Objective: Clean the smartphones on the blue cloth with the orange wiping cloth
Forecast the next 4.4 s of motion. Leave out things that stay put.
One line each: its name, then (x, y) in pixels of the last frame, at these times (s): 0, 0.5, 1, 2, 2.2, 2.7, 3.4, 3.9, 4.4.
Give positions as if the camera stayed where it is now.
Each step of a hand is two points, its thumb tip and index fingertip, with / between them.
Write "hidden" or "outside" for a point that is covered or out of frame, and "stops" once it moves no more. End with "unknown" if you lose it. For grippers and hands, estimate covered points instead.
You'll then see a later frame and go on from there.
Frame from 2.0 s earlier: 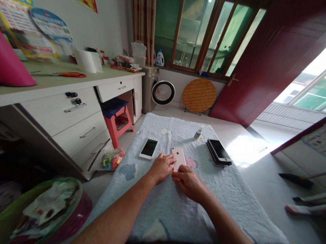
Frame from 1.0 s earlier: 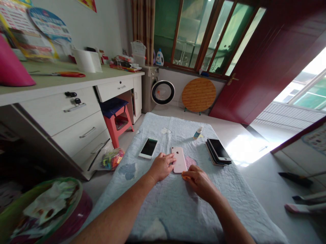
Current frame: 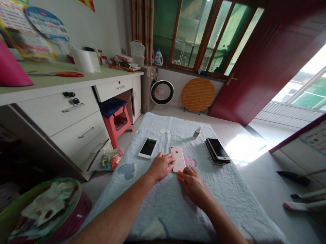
orange wiping cloth: (180, 175) (189, 169) (177, 176) (183, 145) (183, 148) (186, 164) (189, 160) (183, 157) (183, 158)
left hand: (173, 166)/(176, 160) (173, 166)/(176, 159) (173, 166)/(176, 160) (177, 175)/(177, 159) (176, 174)/(177, 161) (176, 173)/(176, 159) (175, 163)/(175, 153) (172, 156)/(171, 149) (176, 158)/(177, 149)
right hand: (180, 177)/(177, 181) (188, 169)/(186, 174) (178, 178)/(174, 181) (184, 145)/(183, 149) (182, 148)/(182, 151) (187, 163)/(187, 169) (189, 160)/(188, 165) (185, 156)/(182, 160) (185, 158)/(181, 161)

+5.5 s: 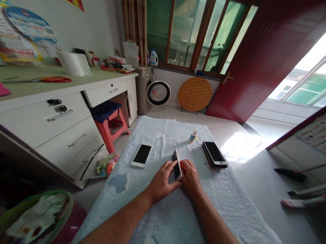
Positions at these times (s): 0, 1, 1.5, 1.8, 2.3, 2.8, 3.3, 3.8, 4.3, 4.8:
rose-gold smartphone with white front: (177, 165) (177, 166) (177, 163) (178, 164) (178, 165) (178, 164) (177, 166) (195, 157) (216, 152) (215, 152)
orange wiping cloth: hidden hidden (191, 164) (192, 163) (198, 166) stops
left hand: (180, 183)/(181, 162) (179, 180)/(178, 166) (170, 176)/(175, 170) (171, 176)/(176, 172) (174, 175)/(175, 166) (167, 177)/(177, 168) (164, 167)/(171, 161) (164, 165)/(168, 159) (163, 164)/(168, 158) (155, 157)/(156, 147)
right hand: (180, 166)/(176, 166) (184, 166)/(178, 162) (194, 164)/(188, 159) (194, 167)/(189, 160) (182, 167)/(182, 162) (176, 170)/(178, 159) (177, 171)/(178, 159) (192, 162)/(197, 150) (212, 151)/(218, 145) (212, 152)/(217, 146)

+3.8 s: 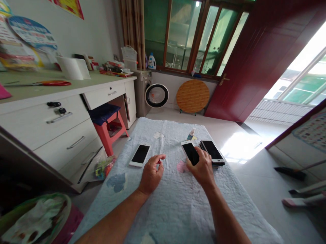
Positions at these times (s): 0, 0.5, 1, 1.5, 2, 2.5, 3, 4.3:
rose-gold smartphone with white front: (192, 155) (213, 150) stops
white smartphone: (140, 155) (140, 155) (140, 155) (142, 156) (142, 157) (144, 156) (152, 159) (174, 172)
orange wiping cloth: (196, 164) (196, 164) (196, 164) (192, 163) (190, 160) (187, 163) (187, 163) (181, 164)
left hand: (161, 163)/(166, 157) (161, 163)/(165, 157) (153, 156)/(154, 146) (147, 160)/(139, 148) (146, 160)/(138, 149) (147, 159)/(139, 146) (153, 163)/(147, 148) (174, 186)/(176, 166)
right hand: (190, 159)/(194, 148) (209, 149)/(215, 143) (209, 151)/(215, 145) (193, 158)/(194, 156) (192, 161)/(188, 160) (189, 161)/(188, 162) (184, 165)/(187, 164) (180, 168)/(175, 164)

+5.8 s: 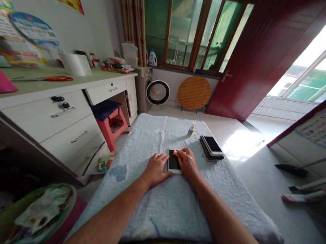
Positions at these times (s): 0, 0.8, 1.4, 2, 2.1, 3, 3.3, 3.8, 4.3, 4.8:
orange wiping cloth: (176, 152) (169, 168) (178, 153) (173, 168) (170, 168) (177, 164) (182, 151) (177, 153) (175, 156) (179, 150)
right hand: (179, 155)/(175, 154) (174, 169)/(169, 172) (179, 154)/(177, 153) (176, 170)/(173, 174) (172, 169)/(170, 173) (180, 162)/(177, 164) (181, 151)/(181, 151) (178, 155)/(175, 156) (176, 160)/(174, 162) (180, 152)/(178, 154)

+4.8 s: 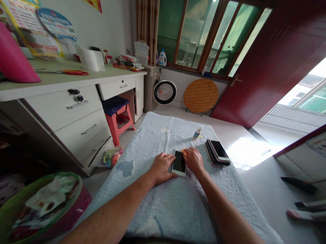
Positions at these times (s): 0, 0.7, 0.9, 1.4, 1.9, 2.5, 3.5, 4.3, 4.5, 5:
orange wiping cloth: (184, 152) (183, 150) (186, 152) (178, 149) (176, 161) (177, 159) (175, 148) (175, 148) (174, 149) (185, 149)
left hand: (179, 178)/(178, 160) (180, 178)/(178, 160) (179, 178)/(178, 160) (181, 177)/(179, 159) (178, 178)/(176, 151) (179, 177)/(176, 157) (181, 177)/(179, 160) stops
right hand: (185, 153)/(183, 155) (184, 152)/(182, 154) (187, 153)/(185, 156) (180, 151)/(177, 151) (178, 162)/(173, 165) (182, 159)/(177, 159) (177, 149)/(174, 148) (175, 147)/(175, 148) (173, 147)/(174, 148) (185, 149)/(186, 149)

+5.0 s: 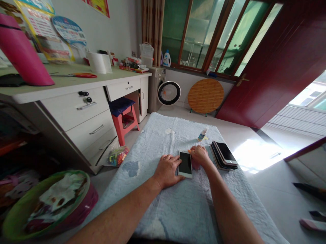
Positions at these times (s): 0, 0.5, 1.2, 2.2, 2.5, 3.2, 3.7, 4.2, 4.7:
orange wiping cloth: (190, 150) (192, 159) (193, 177) (186, 150) (180, 150) (179, 148) (178, 150) (179, 156) (179, 164)
left hand: (186, 180)/(184, 162) (185, 180)/(183, 162) (185, 179)/(182, 161) (185, 180)/(183, 160) (186, 180)/(182, 155) (186, 178)/(179, 148) (185, 177)/(178, 147) (181, 175)/(177, 147) (183, 174)/(178, 150)
right hand: (190, 150)/(191, 151) (194, 159)/(192, 162) (194, 176)/(192, 182) (187, 151)/(186, 151) (180, 149)/(178, 152) (180, 147)/(177, 148) (179, 152)/(177, 156) (177, 169)/(174, 170) (181, 163)/(176, 165)

